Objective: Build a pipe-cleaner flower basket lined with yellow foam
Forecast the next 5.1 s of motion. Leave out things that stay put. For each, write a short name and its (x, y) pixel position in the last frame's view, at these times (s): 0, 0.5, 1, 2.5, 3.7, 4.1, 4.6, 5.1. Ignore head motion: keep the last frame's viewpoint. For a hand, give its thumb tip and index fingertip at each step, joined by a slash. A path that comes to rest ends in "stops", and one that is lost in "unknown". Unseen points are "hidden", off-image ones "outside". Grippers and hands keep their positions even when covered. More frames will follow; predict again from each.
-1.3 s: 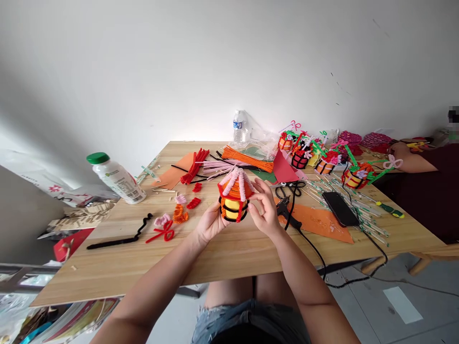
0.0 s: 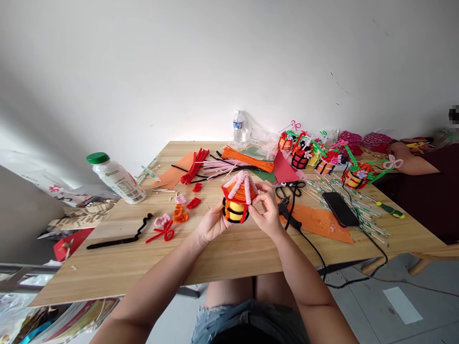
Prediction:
pipe-cleaner basket with yellow foam lining: (238, 198) (238, 197) (235, 199) (235, 199) (239, 207) (240, 207) (239, 209) (246, 196)
left hand: (225, 201)/(237, 196) (224, 199)/(237, 194) (225, 202)/(238, 200) (217, 192)/(235, 192) (237, 210)/(233, 189) (239, 217)/(233, 189) (238, 218)/(235, 193) (226, 192)/(238, 191)
right hand: (250, 204)/(255, 205) (251, 202)/(258, 199) (251, 204)/(256, 199) (251, 203)/(251, 201) (244, 201)/(242, 189) (249, 199)/(244, 191) (248, 201)/(241, 192) (263, 189)/(262, 178)

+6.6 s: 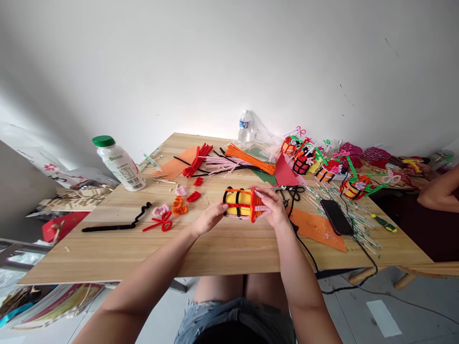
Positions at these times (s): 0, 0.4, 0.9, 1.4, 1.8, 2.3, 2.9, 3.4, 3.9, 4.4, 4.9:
left hand: (229, 203)/(238, 206) (223, 190)/(240, 197) (218, 184)/(236, 193) (240, 212)/(239, 198) (239, 209)/(238, 197) (223, 186)/(239, 195) (230, 191)/(239, 195) (227, 190)/(242, 195) (230, 194)/(246, 199) (230, 207)/(237, 198) (236, 206)/(239, 199)
right hand: (262, 198)/(258, 190) (259, 207)/(254, 198) (256, 213)/(253, 199) (256, 211)/(251, 199) (256, 208)/(252, 199) (256, 212)/(251, 201) (255, 206)/(250, 196) (259, 197)/(254, 186) (258, 193)/(255, 188) (258, 181)/(258, 177) (255, 181)/(257, 176)

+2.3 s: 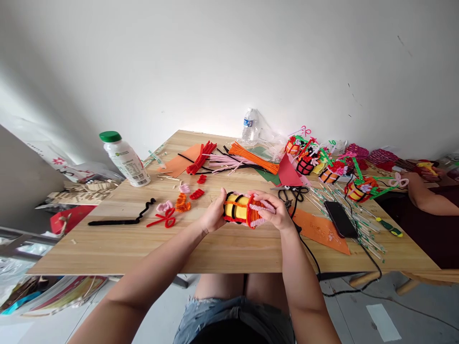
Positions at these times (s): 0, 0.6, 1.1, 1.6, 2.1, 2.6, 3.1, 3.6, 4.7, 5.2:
pipe-cleaner basket with yellow foam lining: (242, 209) (244, 207) (244, 205) (245, 206) (249, 199) (250, 198) (249, 199) (240, 205) (245, 208) (247, 208)
left hand: (227, 185)/(242, 194) (234, 190)/(243, 194) (230, 188)/(246, 195) (233, 192)/(249, 199) (234, 206)/(241, 197) (240, 205)/(242, 198) (240, 203)/(242, 195) (218, 186)/(225, 184) (246, 193)/(248, 197) (247, 194)/(249, 195)
right hand: (260, 212)/(255, 201) (258, 206)/(254, 196) (263, 197)/(258, 186) (262, 193)/(259, 187) (262, 181)/(262, 177) (260, 181)/(261, 176) (257, 182)/(259, 176) (239, 188)/(241, 181) (247, 214)/(249, 189) (249, 217)/(250, 191)

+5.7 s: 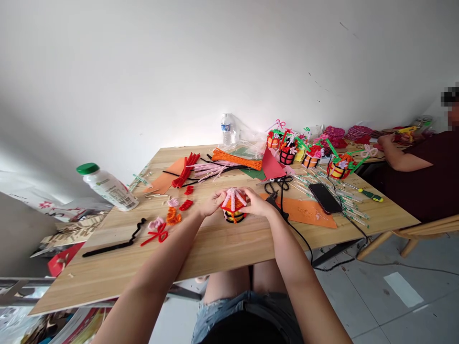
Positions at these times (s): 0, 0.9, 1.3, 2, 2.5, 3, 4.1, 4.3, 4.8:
pipe-cleaner basket with yellow foam lining: (233, 205) (228, 199) (227, 201) (227, 202) (224, 202) stops
left hand: (228, 192)/(236, 193) (221, 192)/(224, 184) (223, 201)/(221, 185) (221, 197)/(222, 185) (217, 195)/(222, 186) (209, 190)/(215, 188) (179, 185)/(181, 188) (178, 183)/(180, 187) (184, 188)/(188, 194)
right hand: (238, 212)/(235, 191) (243, 196)/(234, 191) (236, 203)/(236, 198) (231, 206)/(233, 198) (235, 207)/(232, 198) (237, 197)/(230, 196) (250, 181)/(249, 182) (248, 180)/(248, 181) (262, 186)/(260, 188)

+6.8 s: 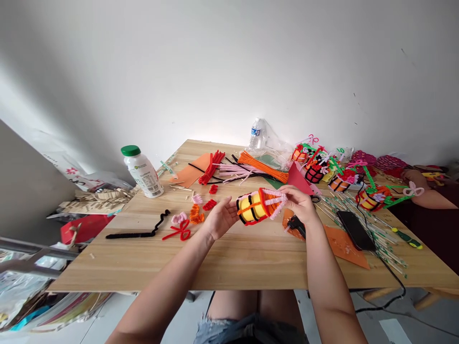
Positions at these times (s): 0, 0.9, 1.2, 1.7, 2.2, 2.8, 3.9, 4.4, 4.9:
pipe-cleaner basket with yellow foam lining: (258, 206) (252, 211) (252, 215) (246, 216) (251, 211) stops
black hot glue gun: (296, 226) (296, 226) (299, 225) (298, 222) (318, 222) (316, 229) (312, 227) (290, 226) (286, 226)
glue-spotted orange sheet: (337, 244) (337, 244) (337, 244) (337, 244) (329, 242) (335, 241) (328, 240) stops
left hand: (232, 196)/(240, 203) (245, 207)/(249, 204) (247, 209)/(250, 206) (248, 210)/(247, 210) (241, 202)/(241, 210) (306, 236)/(300, 225) (256, 211)/(243, 193) (257, 213)/(245, 195) (255, 214)/(244, 197)
right hand: (284, 201)/(282, 194) (288, 204)/(286, 194) (304, 233)/(304, 225) (301, 233)/(302, 230) (320, 229)/(318, 225) (320, 241)/(320, 232) (314, 234)/(301, 229) (293, 233)/(282, 229) (289, 234)/(278, 230)

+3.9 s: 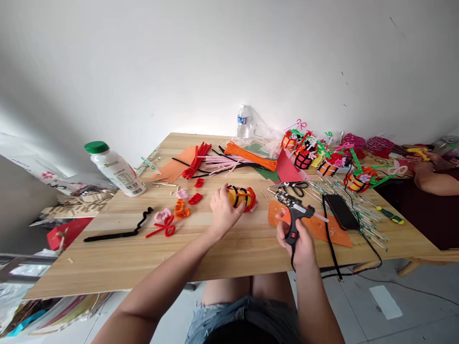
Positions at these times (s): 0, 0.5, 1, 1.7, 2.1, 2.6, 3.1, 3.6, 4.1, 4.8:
black hot glue gun: (294, 211) (273, 212) (269, 213) (266, 213) (265, 213) (267, 212) (263, 213) (261, 213) (262, 213) (266, 215)
right hand: (296, 218)/(284, 214) (276, 219)/(266, 216) (272, 220)/(262, 217) (269, 219)/(260, 217) (268, 218)/(259, 216) (270, 219)/(261, 217) (266, 217)/(258, 217) (266, 216)/(258, 216) (266, 217)/(258, 218) (269, 218)/(260, 218)

